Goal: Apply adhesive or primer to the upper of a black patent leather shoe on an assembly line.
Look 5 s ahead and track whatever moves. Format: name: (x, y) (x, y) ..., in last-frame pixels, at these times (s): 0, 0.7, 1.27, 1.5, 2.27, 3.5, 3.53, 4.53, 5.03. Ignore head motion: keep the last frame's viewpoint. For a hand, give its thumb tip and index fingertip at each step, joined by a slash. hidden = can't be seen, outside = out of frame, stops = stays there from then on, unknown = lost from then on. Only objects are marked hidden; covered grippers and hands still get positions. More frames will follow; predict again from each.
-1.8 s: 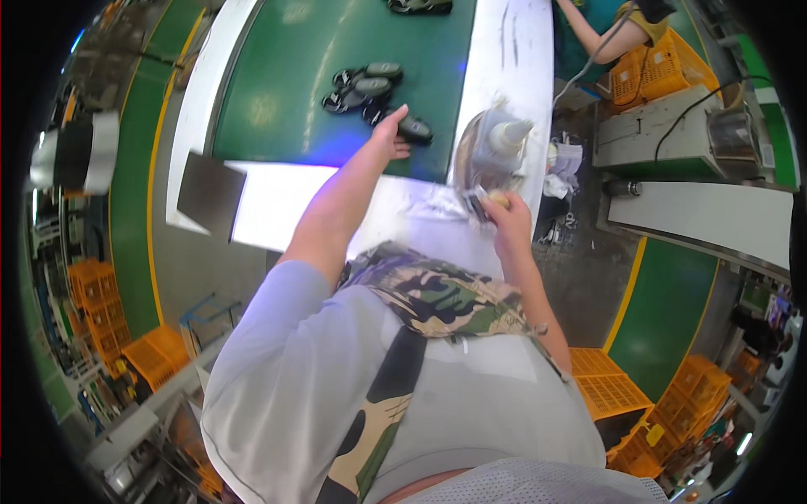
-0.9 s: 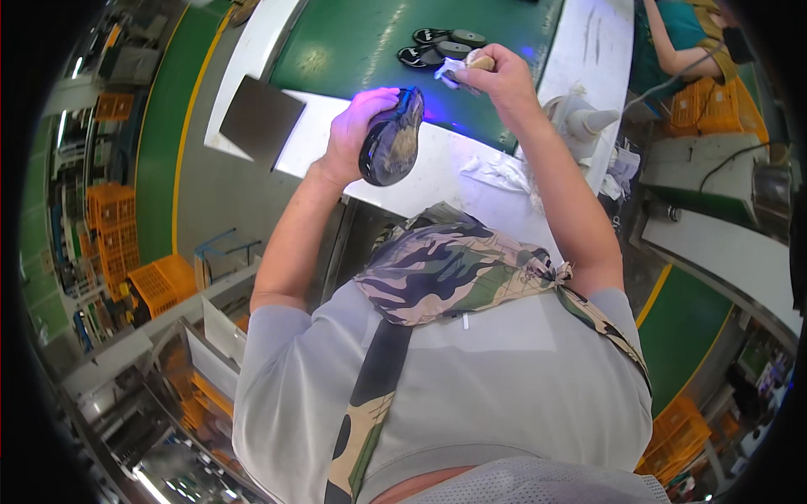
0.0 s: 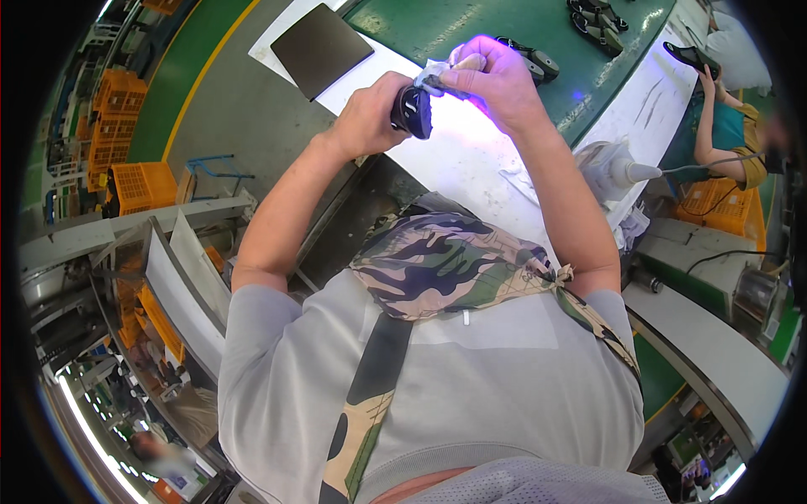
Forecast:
cloth-tipped applicator with wooden handle: (446, 73) (435, 78) (423, 119) (428, 116) (366, 135) (534, 165) (543, 172) (582, 196) (587, 219)
black patent leather shoe: (412, 110) (401, 128) (376, 127) (363, 127) (297, 166) hidden hidden hidden hidden
black patent leather shoe: (511, 71) (511, 71) (511, 71) (511, 71) (511, 71) (511, 71) (511, 71) (491, 66) (502, 68)
left hand: (407, 123)/(411, 86) (408, 140)/(417, 110) (373, 117)/(379, 110) (346, 119)/(357, 110) (321, 167)/(289, 153) (392, 101)/(387, 103) (422, 94)/(417, 99) (482, 79)/(491, 71) (490, 90)/(502, 56)
right hand: (446, 77)/(455, 64) (434, 81)/(451, 75) (426, 126)/(438, 113) (429, 123)/(439, 111) (363, 130)/(371, 123) (538, 160)/(542, 163) (545, 167)/(549, 170) (579, 206)/(584, 198) (585, 222)/(591, 226)

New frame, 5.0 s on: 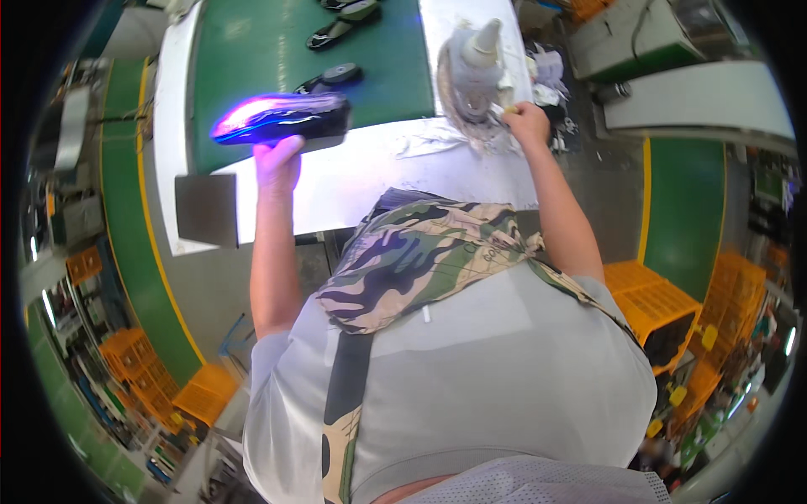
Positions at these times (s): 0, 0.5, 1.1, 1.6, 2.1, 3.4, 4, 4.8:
cloth-tipped applicator with wooden handle: (504, 112) (376, 77) (287, 154) (233, 189) (225, 207) (273, 300) (263, 279) (269, 256)
black patent leather shoe: (284, 120) (314, 183) (293, 210) (283, 222) (285, 274) (279, 295) (269, 303) (219, 437)
left hand: (299, 140)/(282, 103) (316, 162)/(292, 146) (288, 200)/(262, 183) (300, 256)/(281, 232) (296, 299)/(282, 259) (265, 303)/(272, 280) (252, 318)/(253, 297) (217, 446)/(216, 440)
right hand: (504, 118)/(514, 114) (380, 82)/(386, 69) (290, 159)/(291, 138) (238, 196)/(239, 177) (229, 210)/(227, 196) (280, 297)/(272, 289) (267, 280)/(261, 267) (265, 253)/(262, 248)

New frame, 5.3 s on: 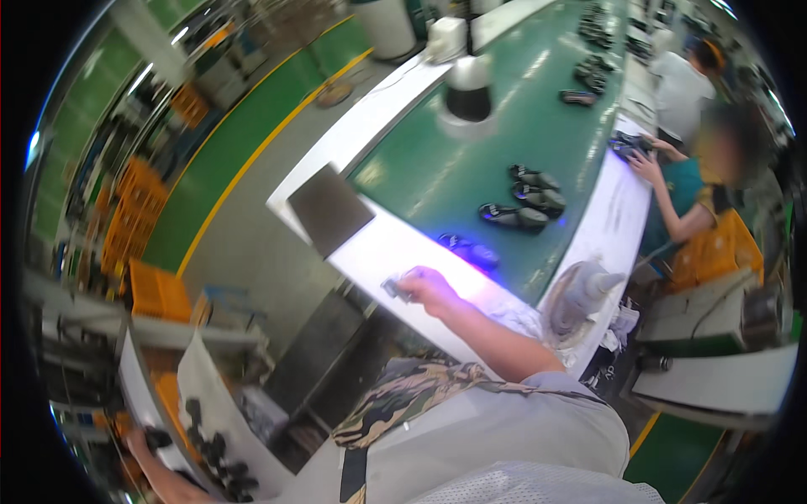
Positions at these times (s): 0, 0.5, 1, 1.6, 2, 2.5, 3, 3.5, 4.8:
cloth-tipped applicator with wooden handle: (398, 289) (471, 295) (550, 338) (536, 366) (560, 321) (511, 225) (501, 233) (508, 220) (447, 271)
black patent leather shoe: (469, 251) (469, 251) (469, 251) (459, 222) (465, 203) (437, 245) (466, 251) (473, 251) (393, 283)
left hand: (130, 382)/(130, 379) (274, 246)/(274, 250) (498, 240)/(504, 256) (474, 226)/(471, 227) (461, 226)/(481, 219) (451, 246)/(455, 218) (469, 248)/(476, 222) (454, 275)/(466, 243) (379, 275)/(394, 259)
right hand: (400, 283)/(405, 283) (474, 287)/(478, 295) (550, 340)/(556, 339) (543, 370)/(547, 371) (559, 318)/(564, 320) (508, 228)/(521, 224) (500, 236)/(510, 231) (506, 224)/(516, 218) (449, 276)/(458, 268)

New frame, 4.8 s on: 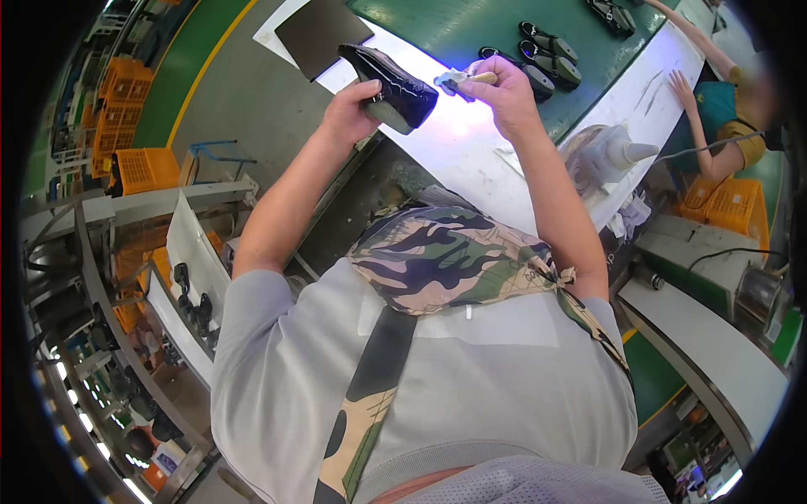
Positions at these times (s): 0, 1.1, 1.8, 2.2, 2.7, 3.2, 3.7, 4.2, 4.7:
cloth-tipped applicator with wooden handle: (462, 82) (310, 130) (351, 131) (446, 114) (587, 196) (572, 206) (536, 36) (495, 33) (519, 15)
black patent leather shoe: (391, 89) (195, 208) (79, 273) hidden hidden hidden hidden hidden hidden
black patent leather shoe: (522, 73) (522, 73) (522, 73) (522, 73) (513, 86) (520, 35) (460, 23) (459, 36) (470, 59)
left hand: (374, 83)/(394, 69) (207, 214)/(187, 199) (61, 296)/(62, 296) (98, 150)/(87, 154) (512, 69)/(503, 84) (504, 43)/(517, 49) (464, 48)/(473, 19) (451, 61)/(461, 26) (444, 106)/(466, 63)
right hand: (463, 88)/(475, 81) (307, 124)/(309, 119) (345, 129)/(349, 121) (460, 111)/(469, 111) (585, 194)/(588, 197) (582, 204)/(585, 210) (533, 39)/(549, 41) (496, 34)/(505, 33) (517, 22)/(530, 17)

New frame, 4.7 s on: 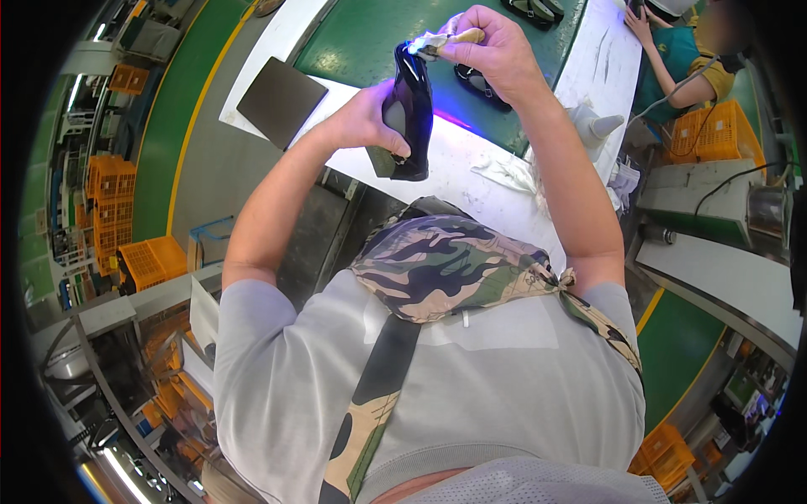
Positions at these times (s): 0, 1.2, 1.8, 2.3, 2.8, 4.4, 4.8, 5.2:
cloth-tipped applicator with wooden handle: (444, 42) (420, 129) (325, 143) (320, 137) (319, 143) (569, 203) (569, 178) (559, 127)
black patent leather shoe: (406, 113) (330, 168) (186, 225) (58, 348) (65, 381) hidden hidden hidden
black patent leather shoe: (483, 86) (483, 86) (483, 86) (483, 86) (483, 86) (475, 101) (495, 64) (468, 91)
left hand: (405, 151)/(414, 101) (334, 156)/(333, 130) (278, 183)/(239, 165) (51, 340)/(49, 337) unknown
right hand: (444, 50)/(455, 40) (418, 131)/(428, 120) (322, 134)/(327, 126) (319, 128)/(323, 125) (318, 134)/(321, 135) (572, 197)/(576, 200) (573, 178)/(578, 181) (561, 130)/(566, 131)

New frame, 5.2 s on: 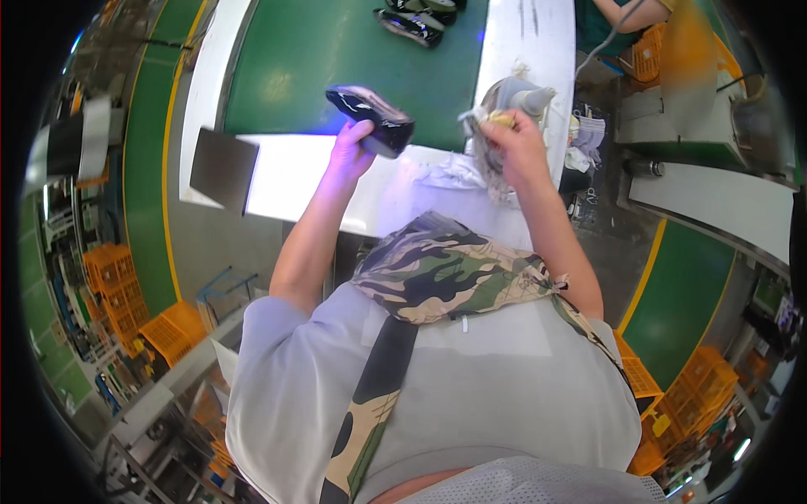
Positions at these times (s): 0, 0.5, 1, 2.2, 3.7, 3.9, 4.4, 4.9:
cloth-tipped applicator with wooden handle: (484, 122) (351, 131) (248, 218) (236, 266) (244, 267) (227, 271) (295, 223) (428, 169)
black patent leather shoe: (372, 120) (269, 274) (228, 296) (222, 329) (207, 366) (209, 397) (286, 430) hidden
left hand: (370, 121)/(377, 101) (319, 202)/(289, 186) (276, 242)/(250, 223) (257, 298)/(257, 272) (240, 304)/(223, 301) (233, 331)/(218, 329) (286, 446)/(290, 445) (240, 336)/(238, 338)
right hand: (486, 125)/(495, 123) (350, 135)/(360, 122) (247, 218)/(248, 202) (240, 266)/(237, 257) (241, 270)/(239, 259) (224, 273)/(224, 263) (285, 229)/(286, 220) (427, 166)/(435, 162)

